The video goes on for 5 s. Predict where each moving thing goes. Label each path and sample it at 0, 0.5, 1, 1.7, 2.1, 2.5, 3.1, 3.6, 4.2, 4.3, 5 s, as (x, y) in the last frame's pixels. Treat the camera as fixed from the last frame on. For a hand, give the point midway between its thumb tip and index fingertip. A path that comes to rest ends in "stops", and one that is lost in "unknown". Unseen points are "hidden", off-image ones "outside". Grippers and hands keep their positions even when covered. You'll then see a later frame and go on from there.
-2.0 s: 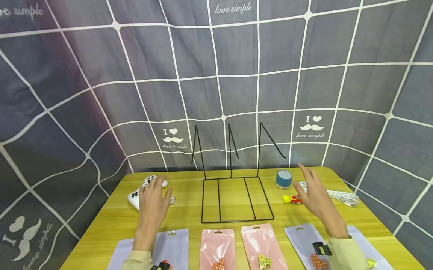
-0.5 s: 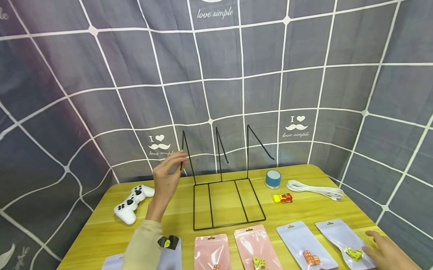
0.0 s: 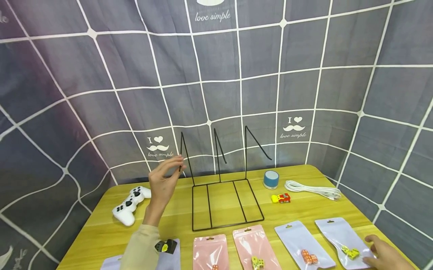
lavender pouch with yellow dice: (344, 242) (342, 231) (339, 219) (309, 199) (297, 192) (288, 185) (278, 180) (270, 174) (265, 167) (264, 167) (258, 158)

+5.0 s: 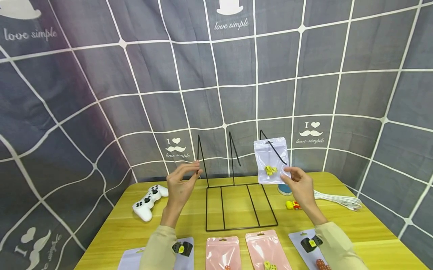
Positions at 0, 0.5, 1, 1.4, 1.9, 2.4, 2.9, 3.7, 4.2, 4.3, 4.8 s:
lavender pouch with yellow dice: (272, 160) (268, 154) (266, 151) (267, 150) (262, 148) stops
lavender pouch with orange dice: (311, 253) (311, 253) (311, 253) (311, 253) (311, 253) (311, 253) (311, 253) (311, 253) (307, 245) (307, 244) (308, 235)
right hand: (279, 172) (274, 165) (271, 162) (272, 162) (278, 163) (285, 174) (305, 197) (325, 242) (322, 251) (324, 254) (324, 243)

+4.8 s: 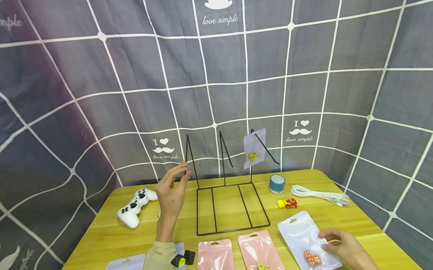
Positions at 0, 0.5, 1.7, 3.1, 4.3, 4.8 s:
lavender pouch with orange dice: (308, 243) (300, 218) (280, 183) (261, 159) (257, 151) (255, 152)
right hand: (316, 241) (309, 215) (287, 186) (268, 162) (267, 163) (272, 177)

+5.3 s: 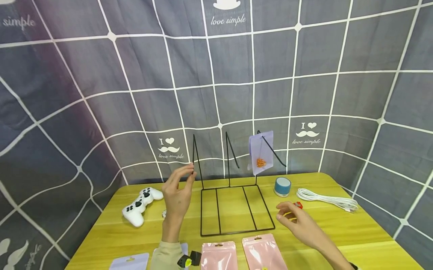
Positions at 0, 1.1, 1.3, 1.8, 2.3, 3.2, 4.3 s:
pink pouch with yellow dice: (265, 258) (265, 258) (264, 258) (264, 257) (263, 252) (276, 214) (282, 196)
right hand: (272, 210) (275, 257) (275, 262) (278, 267) (277, 261) (286, 222) (293, 206)

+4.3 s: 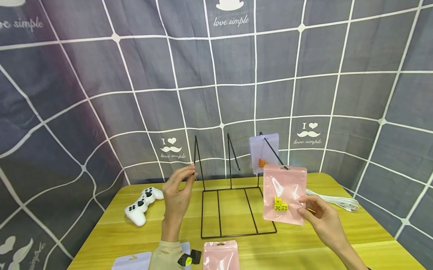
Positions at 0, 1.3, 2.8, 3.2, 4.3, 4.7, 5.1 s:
pink pouch with yellow dice: (284, 195) (272, 173) (266, 160) stops
right hand: (295, 205) (280, 181) (275, 179) (267, 193) (241, 257) (235, 269) outside

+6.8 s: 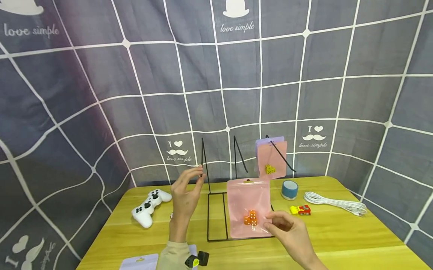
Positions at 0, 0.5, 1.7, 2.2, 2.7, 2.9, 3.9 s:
pink pouch with orange dice: (250, 208) (247, 197) (237, 172) (239, 162) stops
right hand: (260, 221) (258, 209) (246, 182) (246, 172) (244, 171) (244, 170) (265, 171)

